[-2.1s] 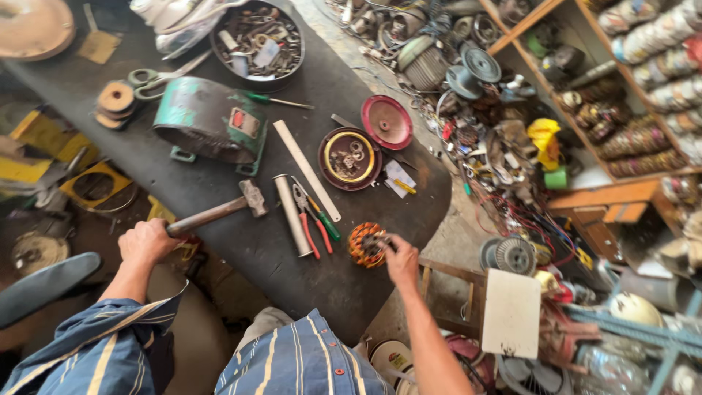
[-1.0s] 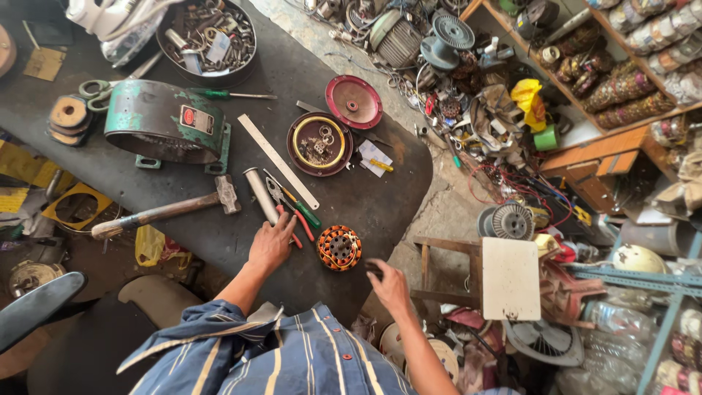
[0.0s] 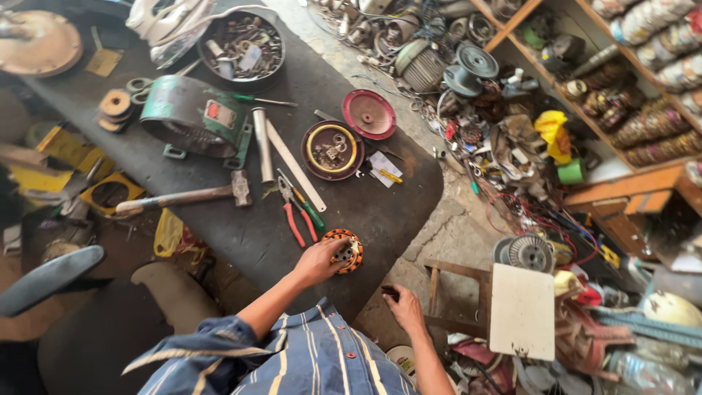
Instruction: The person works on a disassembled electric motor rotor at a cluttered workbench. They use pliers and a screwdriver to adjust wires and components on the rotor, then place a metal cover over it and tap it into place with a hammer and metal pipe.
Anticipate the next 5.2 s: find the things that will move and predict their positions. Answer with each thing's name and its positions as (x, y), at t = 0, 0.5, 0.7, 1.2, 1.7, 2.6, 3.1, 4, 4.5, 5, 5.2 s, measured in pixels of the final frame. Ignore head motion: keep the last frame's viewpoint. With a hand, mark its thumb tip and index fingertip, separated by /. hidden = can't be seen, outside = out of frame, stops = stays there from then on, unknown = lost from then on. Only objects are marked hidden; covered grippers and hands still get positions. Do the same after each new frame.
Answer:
copper-wound motor rotor with wires: (342, 251) (341, 251) (338, 265) (302, 281) (292, 282) (305, 272) (304, 273) (317, 266) (320, 264) (324, 263) (330, 260)
small dark piece of sandpaper: (389, 292) (406, 314) (405, 334) (355, 320) hidden hidden (326, 310) (335, 324) (339, 331) (346, 331) (345, 329)
left hand: (347, 264)/(348, 239) (359, 258)/(366, 242) (350, 259)/(358, 242) (307, 293)/(324, 274) (291, 291)/(304, 276) (293, 282)/(320, 267) (320, 259)/(347, 243) (314, 267)/(338, 250) (321, 278)/(331, 248) (324, 290)/(349, 272) (318, 296)/(338, 279)
right hand: (384, 293)/(385, 286) (396, 313)/(397, 304) (396, 333)/(400, 324) (347, 316)/(363, 303) (312, 306)/(340, 293) (317, 321)/(333, 311) (325, 302)/(336, 294) (310, 280)/(314, 274) (336, 315)/(341, 315) (343, 326)/(352, 325) (342, 324)/(352, 323)

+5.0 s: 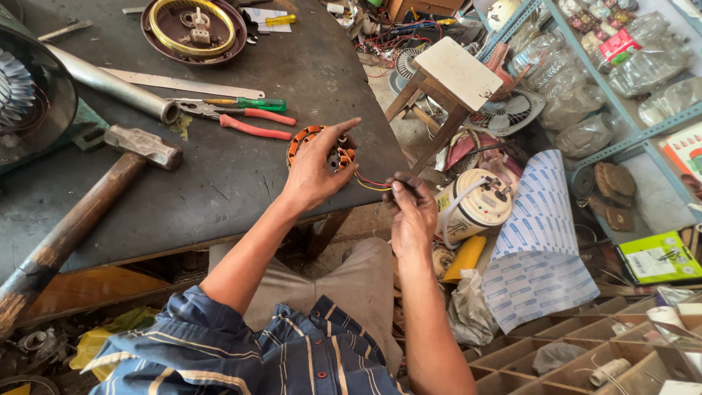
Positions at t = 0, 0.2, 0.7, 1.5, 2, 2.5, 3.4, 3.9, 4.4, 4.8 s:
small dark piece of sandpaper: (404, 188) (402, 185) (388, 188) (384, 203) (389, 208) (382, 200) (371, 207) (373, 208) (364, 218) (373, 216)
left hand: (352, 170)/(354, 121) (356, 172)/(359, 113) (362, 189)/(365, 146) (350, 193)/(347, 153) (349, 198)/(351, 154) (357, 204)/(359, 158) (356, 212)/(368, 164) (352, 208)/(354, 155) stops
right hand: (397, 187)/(401, 178) (395, 183)/(400, 174) (385, 183)/(387, 174) (377, 206)/(383, 190) (373, 209)/(380, 189) (367, 200)/(376, 179) (370, 211)/(371, 195) (365, 215)/(375, 192) (373, 208)/(364, 218) (363, 213)/(365, 210)

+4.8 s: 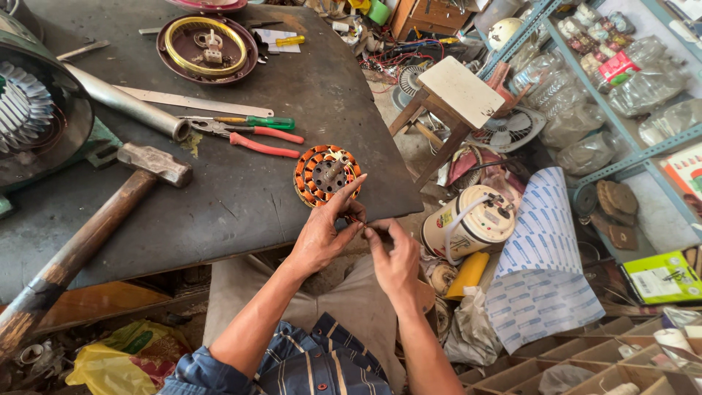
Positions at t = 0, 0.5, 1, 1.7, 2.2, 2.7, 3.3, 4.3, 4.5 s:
small dark piece of sandpaper: (377, 233) (377, 232) (380, 233) (352, 222) (382, 220) (374, 223) (372, 221) (370, 212) (375, 210)
right hand: (368, 229)/(370, 227) (369, 236)/(376, 226) (371, 238)/(377, 228) (348, 222)/(347, 208) (370, 217)/(370, 215) (364, 223)/(363, 218) (364, 220)/(362, 211) (365, 218)/(366, 200) (365, 220)/(368, 202)

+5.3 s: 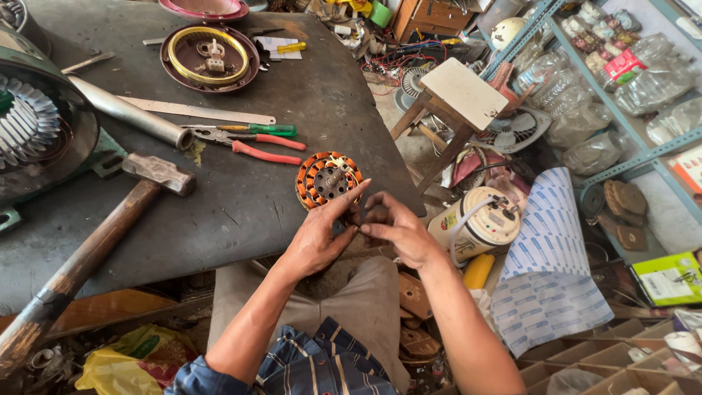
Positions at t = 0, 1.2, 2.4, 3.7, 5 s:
small dark piece of sandpaper: (373, 217) (374, 230) (375, 227) (383, 219) (359, 186)
left hand: (356, 232)/(366, 178) (355, 231)/(361, 174) (354, 230)/(361, 173) (356, 224)/(364, 180) (346, 216)/(317, 147)
right hand: (366, 227)/(367, 208) (370, 235)/(375, 226) (368, 236)/(373, 226) (375, 223)/(378, 213) (347, 185)/(350, 171)

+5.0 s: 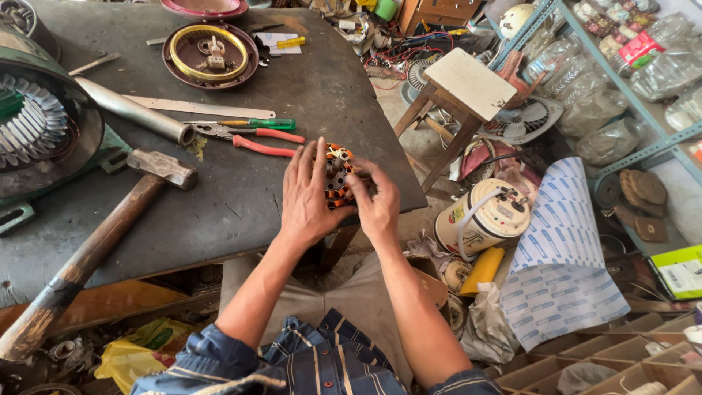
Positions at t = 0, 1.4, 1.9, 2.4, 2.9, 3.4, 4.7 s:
small dark piece of sandpaper: (361, 179) (342, 163) (337, 158) (340, 159) stops
left hand: (348, 209)/(317, 140) (332, 209)/(316, 143) stops
right hand: (348, 178)/(352, 164) (334, 172)/(329, 136) (334, 163)/(327, 132) (338, 170)/(332, 140) (335, 169)/(332, 133) (335, 164)/(330, 133) (339, 172)/(337, 140)

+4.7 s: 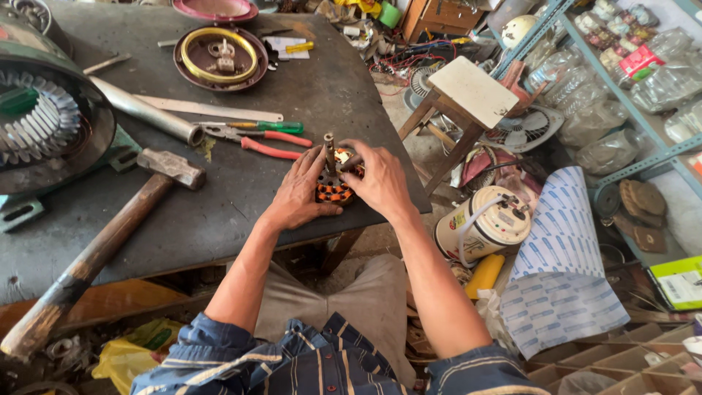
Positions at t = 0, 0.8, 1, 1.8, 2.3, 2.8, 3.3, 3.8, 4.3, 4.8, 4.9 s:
small dark piece of sandpaper: (351, 162) (345, 162) (349, 162) (344, 169) (344, 172) (341, 167) (338, 170) (343, 173) stops
left hand: (340, 212)/(323, 145) (341, 212)/(324, 144) (341, 213)/(325, 144) (341, 209)/(321, 144) (342, 208)/(325, 133) (340, 210)/(331, 133) (337, 213)/(333, 138) (340, 215)/(332, 136) (342, 218)/(334, 138) (340, 215)/(337, 136) (339, 213)/(341, 136)
right hand: (343, 175)/(343, 144) (342, 169)/(338, 143) (342, 172)/(340, 144) (339, 180)/(343, 154) (340, 185)/(343, 153) (337, 175)/(336, 145) (340, 176)/(338, 146) (340, 189)/(347, 160) (345, 185)/(349, 177) (343, 181)/(349, 169) (342, 181)/(349, 169)

